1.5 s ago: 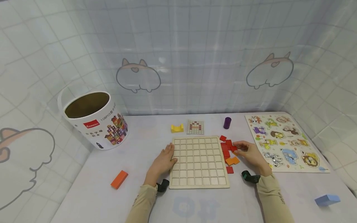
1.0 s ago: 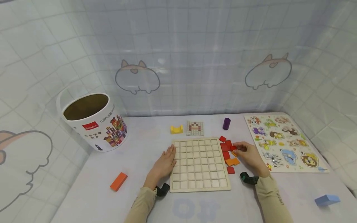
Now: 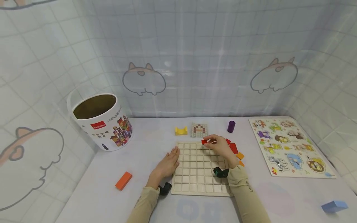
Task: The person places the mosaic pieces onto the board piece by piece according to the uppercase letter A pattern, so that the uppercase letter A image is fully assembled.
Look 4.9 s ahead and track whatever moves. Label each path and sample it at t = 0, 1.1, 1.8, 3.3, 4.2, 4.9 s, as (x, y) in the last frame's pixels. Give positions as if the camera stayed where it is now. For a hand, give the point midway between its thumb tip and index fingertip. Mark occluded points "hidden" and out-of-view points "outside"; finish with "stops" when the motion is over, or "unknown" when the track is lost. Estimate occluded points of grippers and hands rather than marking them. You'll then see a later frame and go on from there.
red square mosaic tile: (228, 150) (228, 150) hidden (230, 146) (233, 143) (211, 139)
right hand: (200, 143) (194, 146) (211, 138) (226, 147) (227, 144) (207, 140)

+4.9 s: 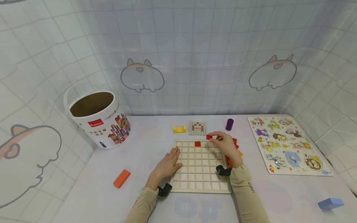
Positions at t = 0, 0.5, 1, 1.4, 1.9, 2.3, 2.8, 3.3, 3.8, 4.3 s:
red square mosaic tile: (209, 137) (195, 142) (192, 149) stops
right hand: (205, 138) (190, 144) (186, 150) (186, 150) (193, 142) (215, 134) (235, 138) (232, 141) (232, 140) (229, 138)

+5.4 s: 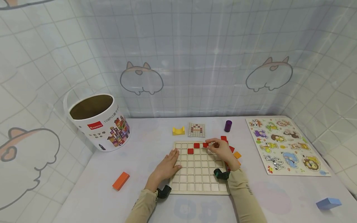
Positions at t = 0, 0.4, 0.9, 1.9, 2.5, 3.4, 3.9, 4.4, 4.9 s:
red square mosaic tile: (224, 138) (224, 138) (224, 138) (224, 138) (224, 140) (225, 140) (225, 137) (221, 135) (203, 141)
right hand: (202, 146) (199, 151) (199, 152) (219, 137) (219, 139) (224, 138) (223, 136) (218, 135) (199, 141)

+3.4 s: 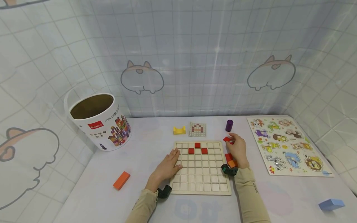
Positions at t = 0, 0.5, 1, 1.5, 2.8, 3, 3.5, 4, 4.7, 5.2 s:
red square mosaic tile: (226, 139) (226, 136) (222, 135) (204, 141) (184, 157) stops
right hand: (225, 138) (225, 136) (219, 135) (200, 141) (180, 156) (180, 156) (187, 149) (215, 138) (233, 142) (230, 144)

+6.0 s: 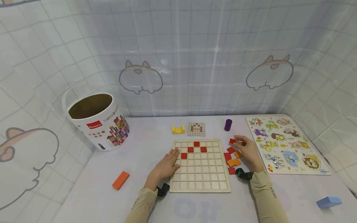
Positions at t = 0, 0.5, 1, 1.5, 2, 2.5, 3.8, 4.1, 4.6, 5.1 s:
red square mosaic tile: (232, 141) (221, 139) (206, 141) (194, 148) (185, 159) (184, 162) stops
right hand: (230, 141) (219, 138) (203, 140) (189, 149) (181, 160) (179, 163) (208, 142) (223, 143) (227, 150) (228, 148)

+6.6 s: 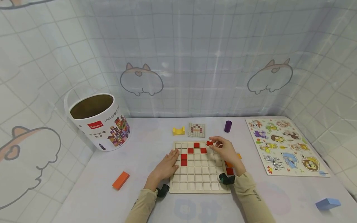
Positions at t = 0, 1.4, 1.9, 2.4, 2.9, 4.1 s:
red square mosaic tile: (210, 143) (184, 165) (183, 169) stops
right hand: (205, 143) (178, 167) (177, 170) (178, 167) (196, 151) (225, 156)

